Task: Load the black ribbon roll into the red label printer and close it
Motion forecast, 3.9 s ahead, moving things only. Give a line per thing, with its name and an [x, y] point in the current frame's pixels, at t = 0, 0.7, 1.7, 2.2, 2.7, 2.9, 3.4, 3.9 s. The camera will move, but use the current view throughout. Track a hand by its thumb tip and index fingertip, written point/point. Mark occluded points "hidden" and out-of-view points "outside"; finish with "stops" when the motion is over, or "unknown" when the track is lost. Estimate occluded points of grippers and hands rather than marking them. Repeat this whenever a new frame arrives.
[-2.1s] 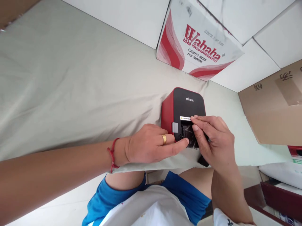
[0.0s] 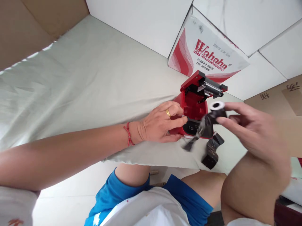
red and black label printer: [194, 112] [194, 112] [189, 105] [191, 105] [194, 107] [194, 111] stops
black ribbon roll with crinkled tail: [217, 111] [193, 151] stops
black ribbon roll with long tail: [215, 143] [214, 141] [196, 110] [192, 113] stops
right hand: [215, 118]/[215, 108] [214, 133]/[216, 131] [195, 111]/[190, 108] [187, 112]/[184, 116] [215, 96]/[215, 77] [219, 101]/[209, 93] [210, 114]/[207, 122] [208, 112]/[202, 118]

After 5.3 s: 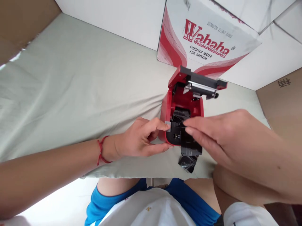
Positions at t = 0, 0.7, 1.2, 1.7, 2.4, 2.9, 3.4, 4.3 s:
black ribbon roll with crinkled tail: [188, 163] [188, 163] [188, 163] [188, 163] [207, 147] [222, 135] [185, 110] [185, 117]
black ribbon roll with long tail: hidden [184, 115] [219, 114] [209, 128] [211, 122] stops
left hand: [172, 147]/[170, 132] [172, 148]/[172, 130] [171, 147]/[172, 129] [172, 148]/[172, 130] [171, 147]/[172, 129] [171, 146]/[173, 125] stops

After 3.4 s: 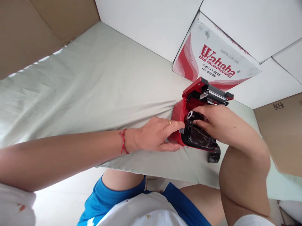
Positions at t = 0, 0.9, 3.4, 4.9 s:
black ribbon roll with crinkled tail: [195, 117] [196, 123] [194, 121] [221, 123]
right hand: [198, 121]/[194, 121] [225, 99]/[226, 77] [201, 114]/[193, 116] [217, 120]/[213, 117]

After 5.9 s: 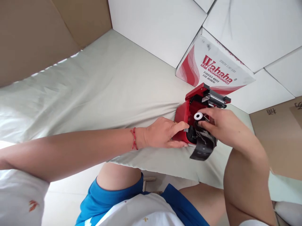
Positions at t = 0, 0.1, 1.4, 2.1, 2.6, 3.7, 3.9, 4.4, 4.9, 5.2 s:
black ribbon roll with long tail: [201, 119] [199, 120] [205, 137] [205, 137] [201, 139] [237, 131] [226, 150] [218, 152] stops
left hand: [187, 146]/[186, 128] [187, 146]/[186, 128] [187, 146]/[193, 118] [185, 147]/[192, 125] [186, 146]/[187, 131] [187, 144]/[188, 128] stops
right hand: [203, 122]/[198, 121] [201, 122]/[195, 122] [213, 131]/[207, 124] [217, 131]/[209, 128] [213, 146]/[201, 139] [239, 144]/[239, 136] [230, 154]/[230, 150] [222, 128]/[225, 124] unknown

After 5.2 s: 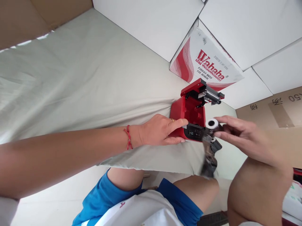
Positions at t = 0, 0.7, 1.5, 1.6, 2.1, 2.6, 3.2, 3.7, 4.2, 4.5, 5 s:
black ribbon roll with crinkled tail: [213, 126] [193, 117] [194, 117] [193, 118] [195, 130] [195, 130] [195, 130] [196, 132] [191, 120] [191, 120] [195, 114]
left hand: [183, 141]/[185, 123] [182, 141]/[186, 123] [182, 141]/[187, 123] [182, 141]/[187, 124] [182, 140]/[187, 123] [181, 141]/[190, 116] [182, 140]/[187, 124] [182, 140]/[186, 126] [184, 140]/[183, 127] [183, 141]/[185, 125] [183, 141]/[187, 125]
right hand: [214, 133]/[207, 124] [190, 117]/[185, 115] [190, 119]/[184, 118] [191, 117]/[186, 117] [209, 103]/[211, 87] [202, 126]/[198, 120] [200, 142]/[198, 134] [200, 149]/[198, 142] [205, 147]/[200, 144] [204, 117]/[199, 117] [196, 120]/[194, 115]

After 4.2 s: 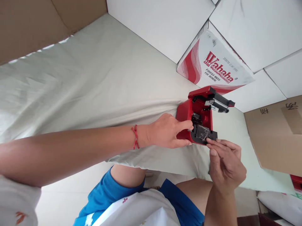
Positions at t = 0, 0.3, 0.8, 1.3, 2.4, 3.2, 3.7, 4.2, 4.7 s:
black ribbon roll with crinkled tail: [198, 122] [198, 122] [201, 116] [216, 145] [195, 155] stops
black ribbon roll with long tail: [220, 151] [220, 151] [220, 151] [220, 151] [245, 165] [200, 120] [202, 137] stops
left hand: [190, 142]/[189, 129] [188, 143]/[191, 127] [189, 143]/[193, 127] [187, 142]/[193, 126] [187, 140]/[193, 126] [188, 143]/[194, 126] [191, 142]/[194, 119] [192, 139]/[194, 119] [193, 147]/[193, 126]
right hand: [211, 150]/[207, 147] [211, 120]/[206, 119] [203, 122]/[200, 117] [213, 140]/[210, 137] [243, 169]/[235, 156] [196, 120]/[192, 120] [221, 98]/[221, 84] [207, 129]/[201, 123] [208, 132]/[202, 125]

